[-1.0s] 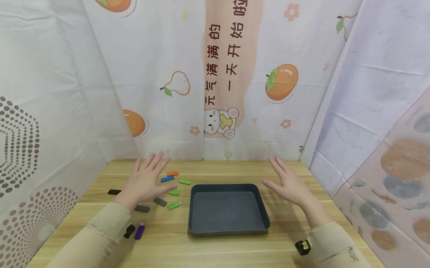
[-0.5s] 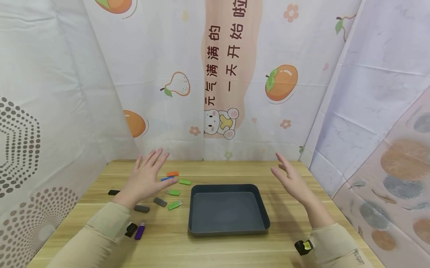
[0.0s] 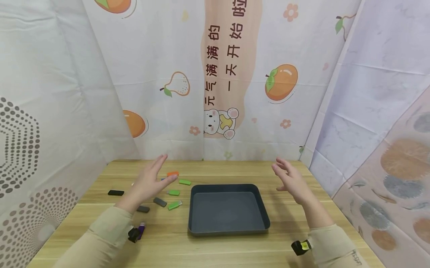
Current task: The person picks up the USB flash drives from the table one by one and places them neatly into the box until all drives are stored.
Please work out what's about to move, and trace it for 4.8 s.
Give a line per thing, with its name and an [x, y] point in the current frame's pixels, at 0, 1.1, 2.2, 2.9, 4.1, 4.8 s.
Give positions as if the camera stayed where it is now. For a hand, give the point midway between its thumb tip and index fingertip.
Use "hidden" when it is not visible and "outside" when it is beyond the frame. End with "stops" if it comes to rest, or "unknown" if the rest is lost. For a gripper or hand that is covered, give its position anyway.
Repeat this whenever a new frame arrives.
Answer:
left hand: [168, 166] [178, 179] [178, 182] [175, 174] [144, 172] [125, 183]
right hand: [275, 163] [266, 187] [261, 201] stops

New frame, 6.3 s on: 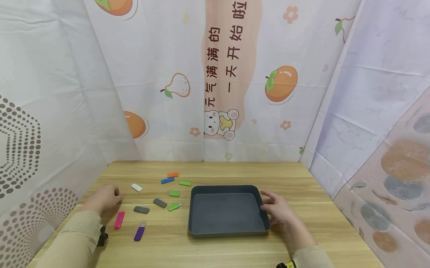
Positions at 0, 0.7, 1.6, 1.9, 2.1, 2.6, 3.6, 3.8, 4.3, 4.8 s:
black USB flash drive: hidden hidden [118, 196] [122, 188] [128, 183] [152, 176] [189, 172] [195, 172] [209, 175] [221, 176]

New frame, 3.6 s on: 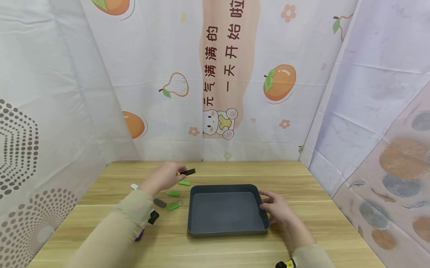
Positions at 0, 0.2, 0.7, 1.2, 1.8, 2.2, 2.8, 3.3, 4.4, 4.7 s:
black USB flash drive: [188, 172] [194, 172] [208, 174] [220, 176] [235, 184] [242, 188] [249, 195] [250, 196] [251, 194] [247, 194]
left hand: [183, 178] [189, 178] [204, 180] [216, 180] [231, 188] [234, 193] [243, 197] [244, 197] [243, 196] [245, 193]

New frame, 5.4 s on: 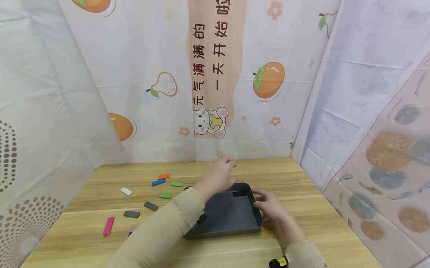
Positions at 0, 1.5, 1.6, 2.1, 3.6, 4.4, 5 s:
left hand: [235, 173] [171, 162] [167, 162] [152, 165] [129, 188] [125, 195] [119, 199]

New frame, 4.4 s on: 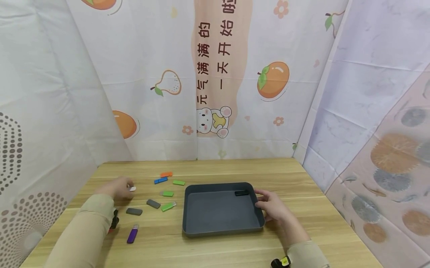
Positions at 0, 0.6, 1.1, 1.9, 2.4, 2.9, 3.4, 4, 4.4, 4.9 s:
white USB flash drive: [132, 188] [130, 188] [131, 188] [141, 178] [153, 174] [171, 175] [184, 175] [199, 176] [208, 177] [219, 178]
left hand: [128, 193] [122, 196] [122, 196] [133, 186] [147, 181] [165, 180] [179, 181] [194, 182] [203, 181] [215, 182]

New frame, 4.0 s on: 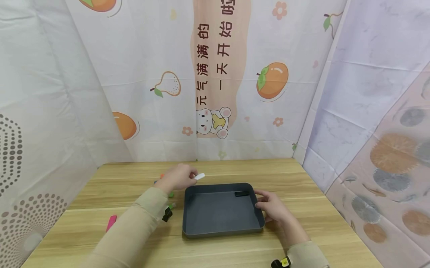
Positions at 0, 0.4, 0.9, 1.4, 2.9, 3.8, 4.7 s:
white USB flash drive: [199, 176] [208, 177] [219, 179] [231, 185] [244, 197] stops
left hand: [193, 183] [202, 182] [215, 183] [225, 189] [238, 201] [239, 200] [238, 188]

